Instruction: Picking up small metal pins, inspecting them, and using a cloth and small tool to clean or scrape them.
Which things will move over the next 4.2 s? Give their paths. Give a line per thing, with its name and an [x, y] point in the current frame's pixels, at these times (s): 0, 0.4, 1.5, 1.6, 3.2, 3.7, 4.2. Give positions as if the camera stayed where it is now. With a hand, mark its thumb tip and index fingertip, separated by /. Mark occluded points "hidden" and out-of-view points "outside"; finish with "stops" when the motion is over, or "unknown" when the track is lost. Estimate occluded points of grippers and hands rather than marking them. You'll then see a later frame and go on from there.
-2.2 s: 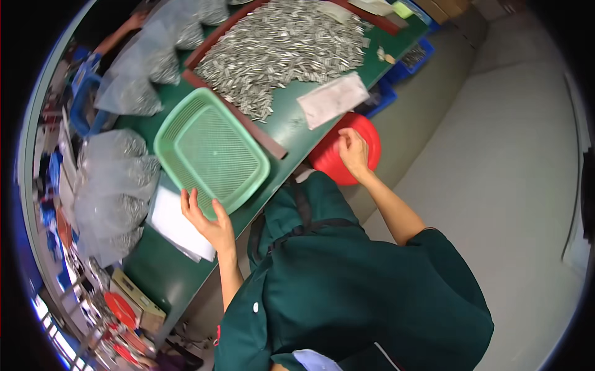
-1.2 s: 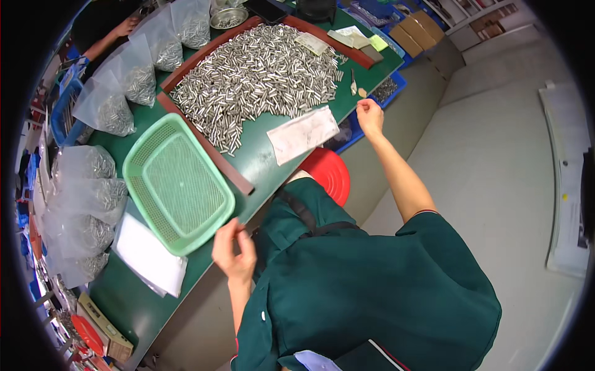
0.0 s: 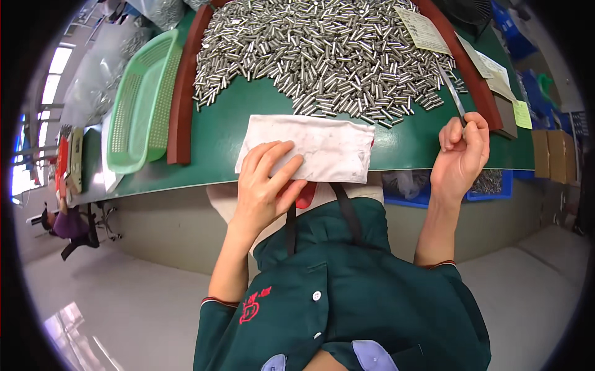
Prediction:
stained white cloth: [307, 148] [313, 145] [293, 142] stops
metal scraping blade: [455, 97] [428, 110] [346, 126] [347, 126] [345, 126] [343, 125] [336, 122]
small metal pin: hidden hidden [288, 83] [287, 83] [274, 89] [274, 87] [272, 93]
left hand: [297, 181]/[295, 160] [308, 182]/[303, 155] [281, 94]/[278, 88] [279, 93]/[276, 88] [272, 91]/[268, 87] [272, 92]/[263, 87] [270, 101]/[268, 93]
right hand: [470, 125]/[465, 117] [471, 109]/[439, 118] [338, 101]/[328, 121] [340, 100]/[328, 121] [336, 100]/[326, 124] [337, 99]/[326, 122] [357, 91]/[341, 120]

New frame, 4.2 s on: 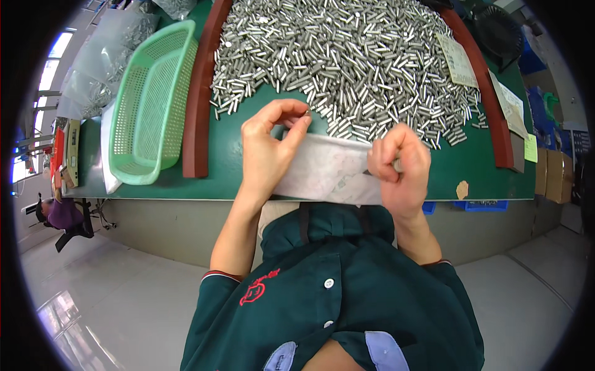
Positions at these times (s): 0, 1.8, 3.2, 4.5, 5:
metal scraping blade: [384, 169] [357, 156] [354, 156] hidden [354, 153]
small metal pin: [308, 113] hidden [287, 123] hidden hidden
right hand: [410, 142]/[385, 163] [398, 98]/[385, 148] [382, 115]/[378, 157] unknown

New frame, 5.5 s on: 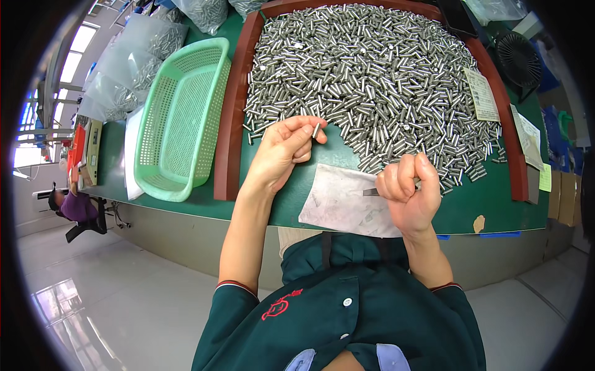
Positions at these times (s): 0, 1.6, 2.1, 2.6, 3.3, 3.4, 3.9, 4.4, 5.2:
small metal pin: hidden [310, 119] [295, 115] hidden hidden hidden hidden hidden hidden
left hand: [309, 125]/[323, 125] [304, 121]/[309, 118] [288, 115]/[300, 113] [299, 123]/[300, 122] [314, 133]/[313, 132] [310, 130]/[314, 128] [308, 127]/[318, 126] [289, 111]/[297, 132] [309, 132]/[301, 129]

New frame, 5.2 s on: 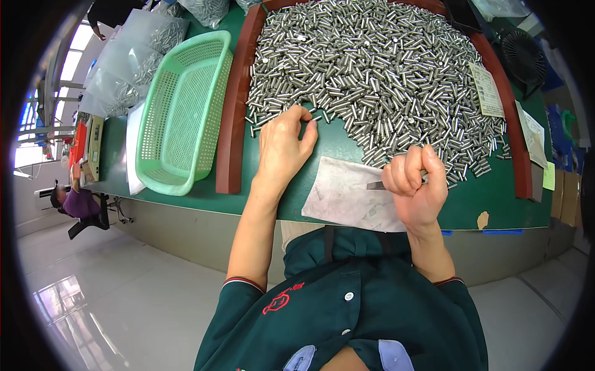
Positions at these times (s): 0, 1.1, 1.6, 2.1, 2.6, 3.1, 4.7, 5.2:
small metal pin: [316, 119] [305, 112] hidden hidden hidden hidden hidden hidden
small metal pin: hidden hidden hidden hidden hidden [329, 113] [306, 111] hidden
left hand: [313, 124]/[304, 121] [301, 111]/[312, 107] [298, 105]/[307, 109] [325, 122]/[316, 120] [323, 126]/[319, 126] [326, 119]/[313, 119] [297, 109]/[307, 109] [298, 116]/[302, 123]

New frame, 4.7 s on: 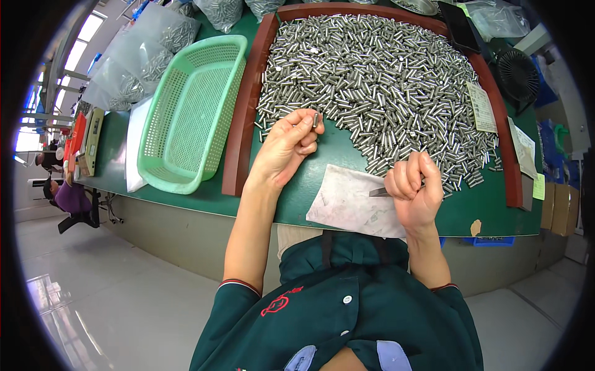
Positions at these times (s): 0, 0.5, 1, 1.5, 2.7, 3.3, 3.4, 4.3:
stained white cloth: [361, 200] [361, 200] [361, 200] [361, 200] [371, 211] [372, 206] stops
metal scraping blade: [389, 191] [388, 191] [388, 192] [387, 192] [411, 208] [422, 212] stops
left hand: [308, 118]/[316, 118] [307, 124]/[310, 131] [303, 153]/[301, 150] [188, 244]/[189, 249] [354, 196]/[353, 185] [375, 161]/[382, 156] [364, 152]/[372, 147] [387, 158]/[397, 155]

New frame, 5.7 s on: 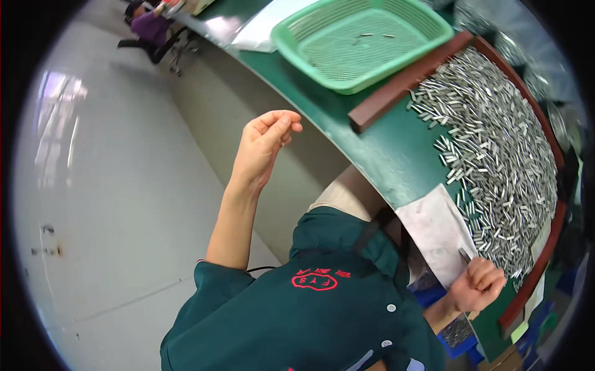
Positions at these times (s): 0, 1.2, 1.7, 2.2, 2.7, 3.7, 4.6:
small metal pin: hidden [447, 163] [442, 163] [438, 162] [439, 160] [450, 230] [450, 232]
left hand: [287, 117]/[296, 119] [427, 166]/[438, 165] [437, 171]/[438, 164] [428, 159]/[432, 155] [435, 157]/[437, 158] [440, 226]/[448, 225] [440, 225]/[447, 225]

